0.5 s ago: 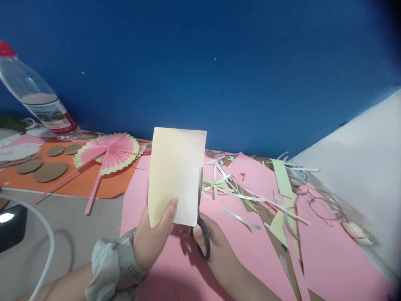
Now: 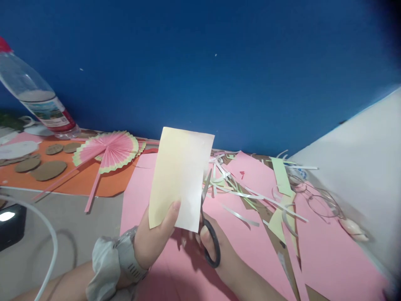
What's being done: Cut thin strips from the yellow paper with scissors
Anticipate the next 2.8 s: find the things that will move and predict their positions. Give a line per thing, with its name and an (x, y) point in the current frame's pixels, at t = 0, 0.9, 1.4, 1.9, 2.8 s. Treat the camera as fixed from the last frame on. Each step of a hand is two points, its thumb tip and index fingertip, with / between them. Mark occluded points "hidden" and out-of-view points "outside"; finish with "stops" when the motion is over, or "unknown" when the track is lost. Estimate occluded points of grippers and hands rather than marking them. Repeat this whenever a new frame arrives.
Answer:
pale yellow paper sheet: (181, 178) (185, 182) (180, 174) (157, 162) (180, 169)
left hand: (180, 197)/(185, 202) (184, 205)/(189, 198) (178, 198)/(180, 211) (164, 190)/(172, 216) (182, 197)/(178, 222)
right hand: (201, 222)/(187, 235) (204, 212)/(193, 228) (205, 221)/(187, 229) (197, 230)/(178, 233) (206, 220)/(185, 235)

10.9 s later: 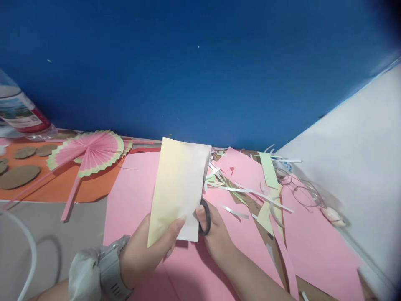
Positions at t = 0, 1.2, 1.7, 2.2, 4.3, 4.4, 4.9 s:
right hand: (196, 202)/(177, 203) (194, 201)/(176, 206) (194, 203)/(176, 209) (194, 204)/(176, 208) (192, 200)/(188, 218) (194, 200)/(194, 220) (196, 197)/(196, 217)

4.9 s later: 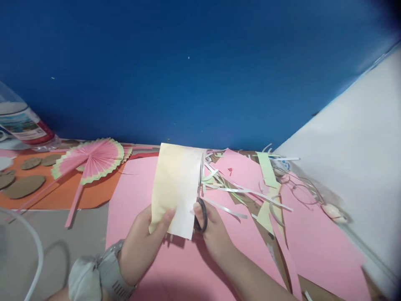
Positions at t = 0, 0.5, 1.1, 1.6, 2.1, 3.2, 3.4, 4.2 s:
pale yellow paper sheet: (176, 190) (180, 196) stops
black-handled scissors: (199, 192) (205, 190) (206, 188) hidden hidden (206, 188) stops
left hand: (175, 207)/(178, 208) (179, 214)/(177, 229) (180, 216)/(176, 232) (180, 217)/(176, 229) (179, 214)/(180, 218) (180, 215)/(178, 228) (180, 216)/(179, 229) (180, 216)/(181, 224)
right hand: (193, 199)/(195, 219) (199, 195)/(190, 211) (201, 193)/(184, 204) unknown

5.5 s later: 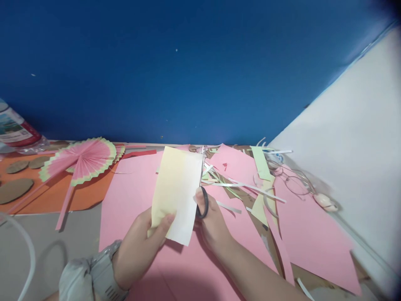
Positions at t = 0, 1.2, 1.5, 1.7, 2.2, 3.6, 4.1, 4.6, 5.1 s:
left hand: (176, 211)/(181, 207) (177, 214)/(179, 221) (177, 215)/(177, 223) (177, 215)/(177, 223) (177, 215)/(177, 223) (179, 214)/(179, 221) (178, 215)/(176, 223) (178, 214)/(177, 223) (177, 213)/(180, 212)

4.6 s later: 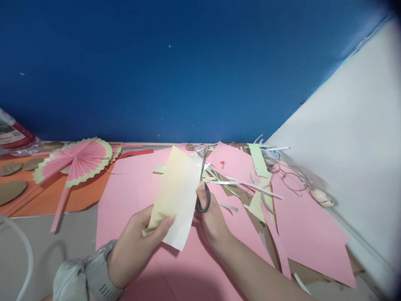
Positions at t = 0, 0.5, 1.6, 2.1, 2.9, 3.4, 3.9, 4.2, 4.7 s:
pale yellow paper sheet: (175, 196) (175, 195) (161, 183) (148, 184) (115, 189) (119, 187) (119, 184) stops
black-handled scissors: (202, 178) (201, 178) (200, 192) (194, 194) (162, 223) (161, 222) (161, 221) stops
left hand: (175, 213)/(174, 222) (174, 212)/(178, 211) (167, 207)/(174, 196) (165, 208)/(172, 202) (150, 209)/(152, 202) (149, 207)/(151, 194) (155, 204)/(159, 202) (153, 203)/(156, 193) (153, 204)/(153, 188)
right hand: (197, 182)/(193, 201) (196, 181)/(194, 201) (175, 203)/(182, 210) (175, 205)/(179, 215) (171, 250)/(149, 251) (165, 248)/(153, 258) (166, 249)/(156, 259) (167, 248)/(161, 257) (168, 246)/(162, 257)

